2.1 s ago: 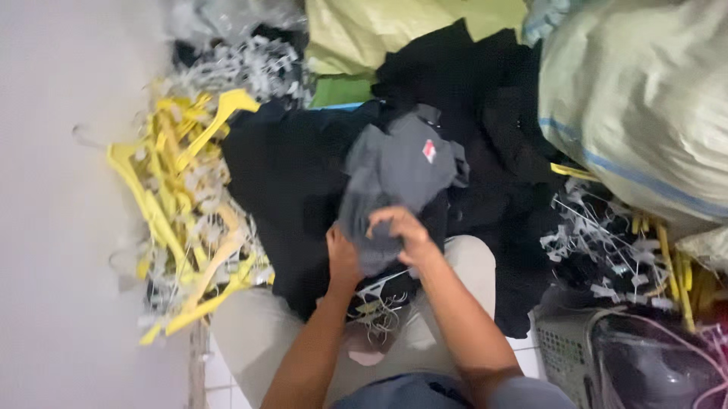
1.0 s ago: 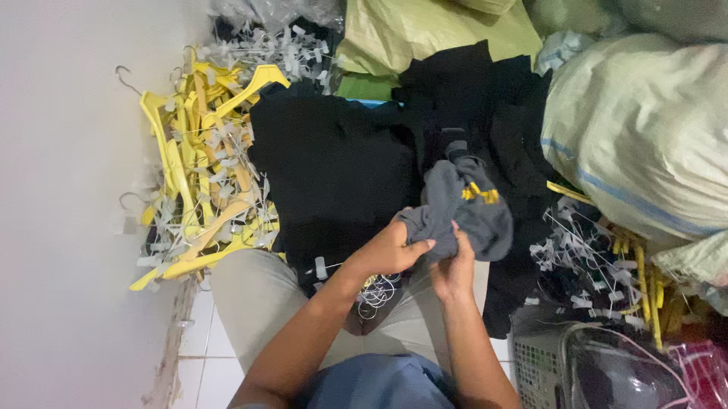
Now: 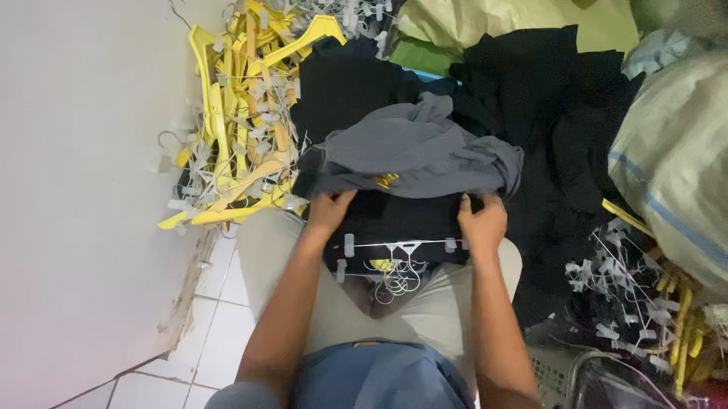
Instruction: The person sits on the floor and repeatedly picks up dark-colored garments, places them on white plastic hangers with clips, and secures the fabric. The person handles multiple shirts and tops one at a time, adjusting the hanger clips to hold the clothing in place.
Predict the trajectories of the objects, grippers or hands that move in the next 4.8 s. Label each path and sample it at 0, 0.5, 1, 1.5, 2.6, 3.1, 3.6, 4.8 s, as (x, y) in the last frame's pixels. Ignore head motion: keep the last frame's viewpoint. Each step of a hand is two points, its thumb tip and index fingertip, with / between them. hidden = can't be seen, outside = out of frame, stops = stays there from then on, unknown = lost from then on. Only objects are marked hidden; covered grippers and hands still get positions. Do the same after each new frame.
gray polo shirt with gold emblem: (412, 153) (424, 169) (441, 177) (440, 181) (474, 26) (414, 130) (415, 147) (420, 140)
left hand: (356, 188)/(351, 180) (367, 236)/(366, 234) (374, 197)/(365, 182) (418, 227)/(415, 210) (356, 64)/(367, 17) (351, 186)/(344, 182) (350, 212)/(340, 207) (216, 218)/(204, 231)
right hand: (465, 197)/(477, 195) (415, 211)/(416, 218) (487, 215)/(455, 199) (443, 234)/(447, 216) (531, 98)/(557, 70) (467, 185)/(473, 177) (462, 218)/(476, 199) (282, 385)/(309, 376)

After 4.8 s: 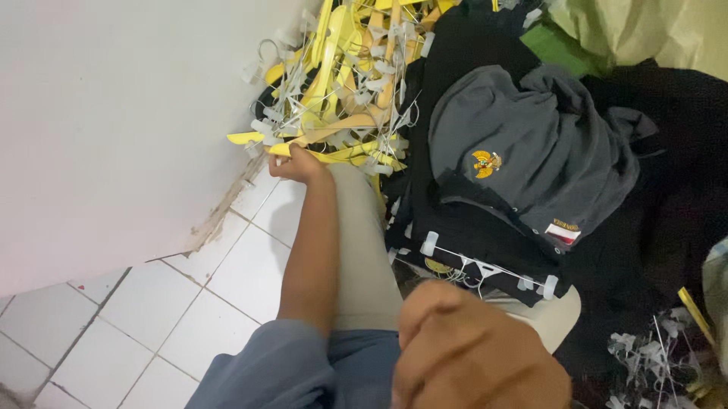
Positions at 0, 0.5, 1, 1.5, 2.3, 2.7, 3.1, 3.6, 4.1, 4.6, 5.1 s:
yellow plastic hanger: (336, 156) (355, 154) (362, 146) (358, 161) (367, 160) (365, 162) (373, 167) (371, 167) (379, 155) (361, 132) (362, 134)
left hand: (293, 146)/(277, 154) (348, 125)/(353, 130) (342, 81)/(346, 90) (335, 133)/(328, 136) (358, 142)/(356, 137) (362, 148)/(356, 134) (370, 159)/(356, 140) (369, 147)/(366, 129) (386, 117)/(373, 124) (353, 111)/(346, 102) (348, 166)/(339, 147)
right hand: outside/(463, 408) (490, 166)/(465, 184) (493, 176)/(483, 183) (496, 181)/(486, 189) (501, 183)/(491, 191) (499, 184)/(488, 192) (403, 218)/(401, 216) (369, 185)/(390, 164) (373, 181)/(387, 166) (370, 168)/(373, 160) (360, 163)/(376, 163)

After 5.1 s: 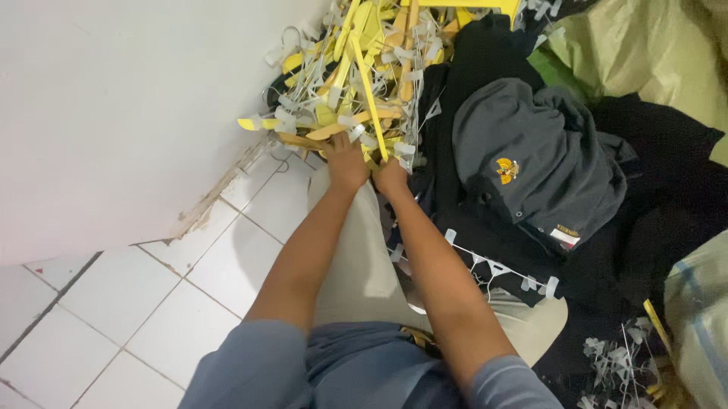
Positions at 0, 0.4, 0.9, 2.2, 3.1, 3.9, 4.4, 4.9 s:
yellow plastic hanger: (378, 131) (379, 127) (369, 121) (396, 158) (405, 166) (407, 165) (398, 175) (400, 171)
orange-tan hanger: (387, 114) (387, 114) (387, 114) (397, 123) (387, 123) (389, 123) (384, 118) (423, 144)
left hand: (361, 160)/(354, 141) (357, 159)/(353, 140) (354, 155)/(353, 147) (366, 151)/(354, 140) (366, 139)/(366, 149) (357, 144)/(357, 152) (351, 134)/(357, 155) (394, 123)/(399, 101)
right hand: (371, 159)/(385, 161) (368, 164)/(390, 156) (372, 171)/(391, 159) (384, 210)/(396, 190) (381, 213)/(393, 192) (384, 194)/(387, 186) (378, 122)/(372, 125) (425, 163)/(419, 168)

